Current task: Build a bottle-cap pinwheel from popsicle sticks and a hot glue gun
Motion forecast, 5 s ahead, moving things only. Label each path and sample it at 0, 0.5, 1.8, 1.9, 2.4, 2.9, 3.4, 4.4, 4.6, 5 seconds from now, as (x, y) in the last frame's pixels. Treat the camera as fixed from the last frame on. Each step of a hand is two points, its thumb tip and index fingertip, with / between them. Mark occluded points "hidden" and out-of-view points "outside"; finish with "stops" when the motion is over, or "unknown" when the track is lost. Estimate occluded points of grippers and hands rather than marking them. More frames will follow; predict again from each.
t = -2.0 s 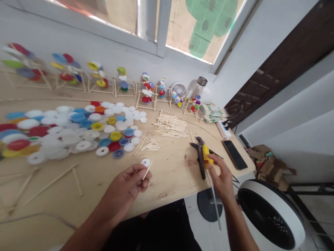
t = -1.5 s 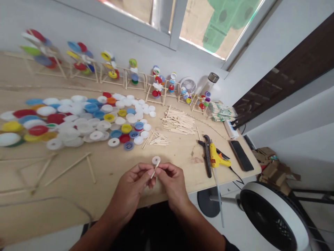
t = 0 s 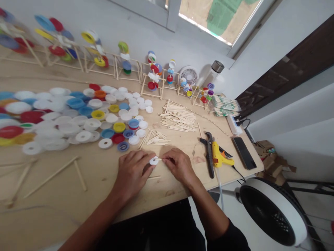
white bottle cap with a hole: (154, 160) (154, 161) (156, 164) (156, 164) (156, 163) (156, 165) (156, 166) (170, 164) (171, 166) (186, 167)
short wooden stick: (161, 159) (161, 159) (162, 155) (162, 155) (161, 154) (162, 154) (158, 155) (165, 154) (165, 156) (183, 155)
thin wooden stick: (154, 177) (154, 177) (154, 177) (154, 177) (154, 177) (154, 177) (154, 177) (157, 158) (157, 162) (165, 153)
left hand: (152, 163)/(157, 157) (152, 163)/(157, 157) (153, 177)/(157, 162) (153, 177)/(157, 162) (153, 176)/(156, 162) (151, 177)/(153, 160) (148, 170)/(152, 166) (149, 162)/(150, 165) (150, 163)/(153, 161) (155, 157)/(156, 162)
right hand: (164, 159)/(160, 162) (164, 159)/(159, 161) (175, 173)/(168, 168) (174, 172)/(168, 168) (174, 172)/(166, 170) (174, 172)/(167, 170) (159, 171)/(161, 168) (171, 168)/(170, 163) (172, 169)/(171, 163) (187, 170)/(186, 164)

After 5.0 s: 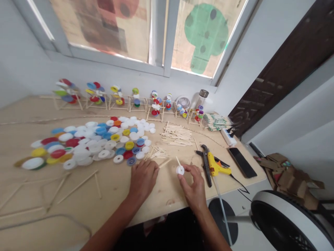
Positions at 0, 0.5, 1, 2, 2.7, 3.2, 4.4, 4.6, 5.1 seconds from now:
white bottle cap with a hole: (180, 170) (185, 175) (148, 175) (145, 173) stops
short wooden stick: (178, 161) (183, 166) (139, 172) hidden hidden hidden hidden hidden hidden
short wooden stick: hidden hidden hidden hidden (151, 172) (151, 171) (161, 166) (162, 166) (153, 167)
left hand: (156, 167)/(157, 172) (171, 144)/(175, 145) (125, 190)/(127, 177) (143, 176)/(145, 169) stops
right hand: (182, 173)/(181, 168) (186, 180)/(186, 175) (150, 180)/(147, 174) (162, 157)/(162, 160) (154, 171)/(154, 174) (153, 170)/(152, 173) (160, 166)/(159, 171) (166, 166)/(164, 169) (157, 169)/(154, 171)

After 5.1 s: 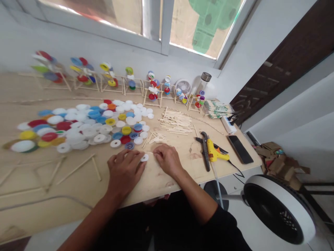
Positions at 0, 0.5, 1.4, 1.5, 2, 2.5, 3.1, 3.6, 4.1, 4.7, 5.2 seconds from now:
yellow hot glue gun: (212, 151) (212, 151) (212, 151) (212, 151) (212, 151) (212, 150) (191, 170) (174, 177) (172, 175) (174, 171) (174, 171)
short wooden stick: (151, 153) (151, 156) (153, 157) (154, 162) (154, 177) (152, 176) (150, 167) stops
left hand: (142, 160)/(145, 156) (143, 160)/(145, 156) (142, 170)/(143, 171) (148, 174)/(150, 174) (161, 173)/(156, 179) (158, 181)/(154, 178) (154, 173)/(152, 171) (152, 172)/(150, 173) (152, 170)/(151, 171) (152, 169)/(151, 169) (153, 167)/(152, 168)
right hand: (156, 155)/(153, 157) (155, 158)/(151, 159) (157, 160)/(154, 161) (159, 165)/(155, 164) (205, 165)/(200, 156) (218, 156)/(213, 150) (189, 177)/(188, 175) (172, 183)/(176, 184) (171, 180)/(176, 181) (173, 175)/(178, 177) (173, 174)/(178, 176)

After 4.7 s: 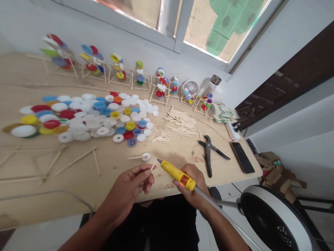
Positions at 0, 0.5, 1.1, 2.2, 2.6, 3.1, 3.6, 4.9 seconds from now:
yellow hot glue gun: (177, 175) (177, 175) (175, 178) (256, 157) (221, 156) (218, 154) (219, 158) (219, 158)
short wooden stick: (153, 165) (153, 166) (152, 165) (150, 170) (153, 178) (152, 186) (146, 179) (153, 155)
left hand: (155, 171)/(152, 170) (156, 169)/(154, 169) (155, 171)/(152, 170) (153, 173)/(151, 172) (155, 184)/(152, 182) (157, 192)/(155, 186) (149, 187)/(145, 183) (144, 159)/(146, 154)
right hand: (176, 180)/(180, 182) (176, 178)/(180, 181) (173, 183)/(178, 185) (238, 157)/(238, 150) (224, 160)/(220, 157) (217, 160)/(219, 154) (204, 173)/(200, 171) (156, 157)/(154, 157)

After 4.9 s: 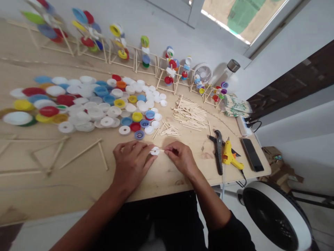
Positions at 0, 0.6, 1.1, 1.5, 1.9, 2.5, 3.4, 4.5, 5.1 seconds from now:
short wooden stick: hidden hidden hidden hidden (148, 155) (149, 157) (149, 157) (158, 165) (158, 165)
short wooden stick: (163, 150) (163, 149) (162, 150) (163, 150) (165, 148) (165, 147) (165, 148) (159, 144) (159, 144)
left hand: (154, 154)/(155, 148) (154, 153)/(156, 148) (153, 152)/(156, 148) (153, 153)/(156, 148) (154, 157)/(155, 150) (149, 158)/(151, 154) stops
right hand: (166, 152)/(164, 152) (165, 151)/(162, 152) (165, 151)/(162, 153) (165, 151)/(163, 152) (168, 162)/(160, 156) (156, 164)/(154, 150) (155, 164)/(154, 151) (164, 161)/(161, 154) (167, 158)/(164, 148)

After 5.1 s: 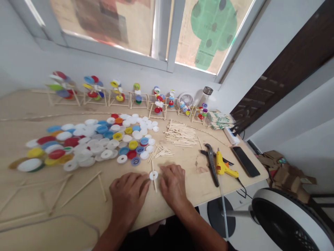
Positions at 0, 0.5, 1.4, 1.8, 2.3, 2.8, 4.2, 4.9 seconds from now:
short wooden stick: hidden hidden (164, 158) (149, 183) (149, 180) (149, 189) (147, 176) (148, 174)
short wooden stick: hidden hidden (165, 159) (153, 187) (156, 183) (164, 177) (160, 174) (160, 172)
left hand: (146, 180)/(149, 178) (143, 181)/(148, 177) (143, 182)/(147, 177) (153, 187)/(152, 192) (154, 183)/(150, 187) (151, 185)/(149, 191) (144, 179)/(148, 178) (144, 179)/(150, 178)
right hand: (163, 178)/(159, 168) (170, 155)/(168, 156) (167, 164)/(166, 165) (150, 191)/(153, 191) (156, 187)/(156, 188) (162, 175)/(165, 176) (164, 174)/(160, 176) (163, 171)/(159, 174)

